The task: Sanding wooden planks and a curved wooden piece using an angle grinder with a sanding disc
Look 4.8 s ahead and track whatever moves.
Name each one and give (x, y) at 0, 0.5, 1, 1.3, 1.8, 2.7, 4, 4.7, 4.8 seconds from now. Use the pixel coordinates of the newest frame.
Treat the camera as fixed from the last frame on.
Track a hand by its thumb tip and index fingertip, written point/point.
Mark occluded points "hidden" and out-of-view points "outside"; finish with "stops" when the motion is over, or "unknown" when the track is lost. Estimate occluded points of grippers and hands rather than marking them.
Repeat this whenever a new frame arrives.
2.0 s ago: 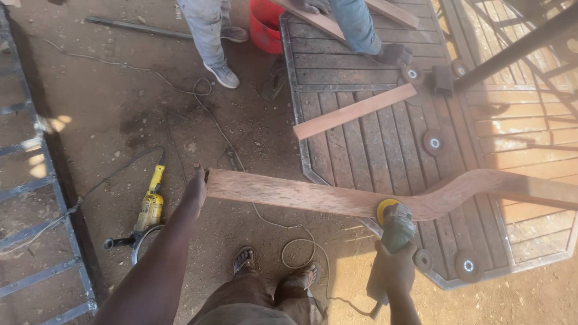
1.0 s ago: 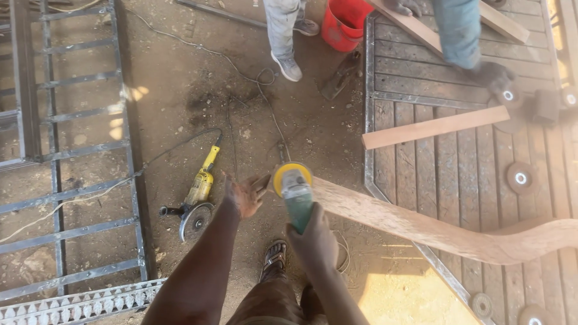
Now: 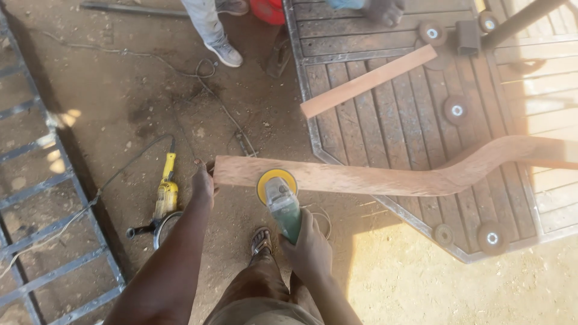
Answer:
green angle grinder with yellow sanding disc: (284, 209) (411, 217) (554, 181) (562, 182) (554, 219) (568, 196) outside (576, 185) outside
long curved wooden piece: (456, 177) (459, 177) (452, 180) (452, 179) (427, 185) (414, 182) (419, 178) stops
left hand: (198, 162)/(217, 160) (236, 161)/(221, 154) (365, 177)/(353, 166) (423, 203)/(421, 167) (417, 202)/(421, 179) (429, 160)/(413, 164) (424, 159)/(411, 164) stops
right hand: (280, 236)/(299, 214) (401, 239)/(421, 229) (541, 197)/(561, 192) (552, 200)/(557, 196) (546, 236)/(541, 230) (555, 210)/(563, 210) outside (566, 199)/(575, 200) outside

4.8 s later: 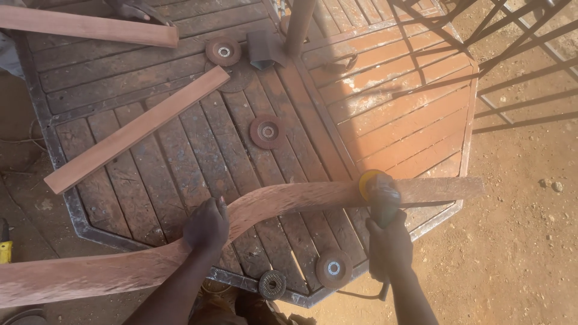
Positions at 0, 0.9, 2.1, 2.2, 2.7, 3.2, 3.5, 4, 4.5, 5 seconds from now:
green angle grinder with yellow sanding disc: (383, 202) (345, 224) (357, 232) (381, 230) (260, 237) (400, 212) (332, 218) (173, 290) (289, 237) (143, 300)
long curved wooden piece: (224, 226) (220, 229) (202, 241) (201, 242) (202, 243) (203, 241) (196, 248) (202, 241) (196, 247) (197, 248)
left hand: (221, 200)/(218, 209) (219, 196)/(215, 208) (167, 229)/(158, 235) (167, 230)/(160, 236) (168, 230)/(162, 237) (167, 233)/(162, 237) (156, 230)/(156, 238) (62, 264)/(51, 250) (64, 261)/(55, 253) (52, 267)/(55, 250)
right hand: (371, 220)/(388, 222) (335, 252)/(352, 241) (342, 255)/(361, 248) (364, 249)/(385, 249) (264, 270)/(275, 234) (383, 228)/(408, 232) (318, 239)/(339, 235) outside/(195, 275) (274, 267)/(303, 249) outside/(163, 301)

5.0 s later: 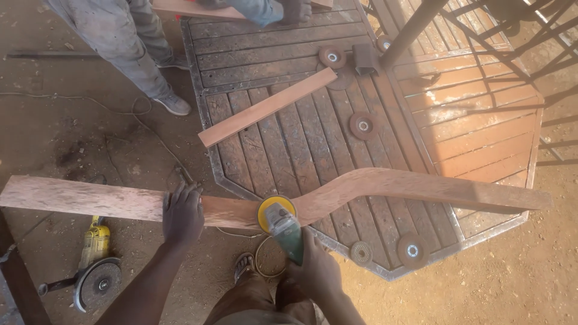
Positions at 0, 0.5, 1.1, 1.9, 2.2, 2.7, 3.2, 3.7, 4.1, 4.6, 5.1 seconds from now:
green angle grinder with yellow sanding disc: (286, 232) (403, 202) (396, 195) (540, 202) (491, 195) outside (496, 207) (557, 221) (483, 208) (568, 212) (494, 204)
long curved wooden piece: (305, 209) (303, 209) (307, 207) (339, 197) (345, 193) (354, 188) (350, 189) (351, 189) (349, 193) (348, 192) (343, 194)
left hand: (198, 202)/(201, 190) (201, 202)/(202, 190) (266, 197)/(252, 194) (411, 161)/(401, 166) (408, 161)/(400, 167) (410, 162)/(400, 168) (405, 161)/(397, 167) (410, 159)/(400, 164) (403, 158)/(396, 162) (405, 158)/(397, 159) (403, 155)/(395, 156)
right hand: (291, 262)/(301, 236) (388, 214)/(408, 217) (393, 218)/(405, 213) (530, 215)/(537, 219) (496, 215)/(499, 203) (575, 215)/outside (501, 229)/(504, 223) (547, 228)/(560, 232) (487, 232)/(491, 208) (557, 220)/(565, 225) (497, 224)/(500, 220)

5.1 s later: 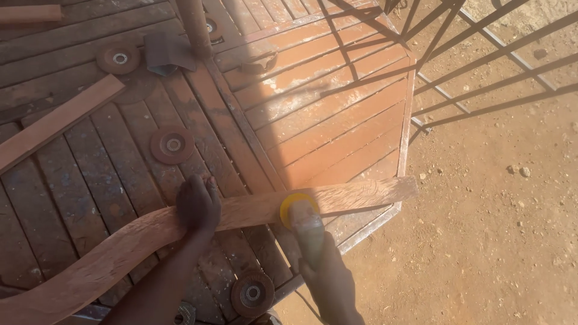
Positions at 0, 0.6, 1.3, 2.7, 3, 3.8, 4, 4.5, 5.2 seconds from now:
green angle grinder with yellow sanding disc: (307, 229) (316, 221) (445, 213) (388, 224) (410, 222) (386, 210) (437, 201) (379, 206) (462, 213)
long curved wooden piece: (92, 269) (86, 273) (129, 251) (177, 229) (180, 227) (179, 227) (174, 228) stops
left hand: (210, 180)/(205, 181) (212, 180)/(207, 180) (222, 181)/(208, 181) (280, 170)/(268, 184) stops
right hand: (304, 260)/(317, 248) (310, 249)/(322, 239) (431, 228)/(454, 221) (387, 249)/(400, 227) (407, 246)/(421, 231) (387, 238)/(397, 216) (427, 220)/(445, 211) (380, 234)/(389, 213) (446, 225)/(463, 222)

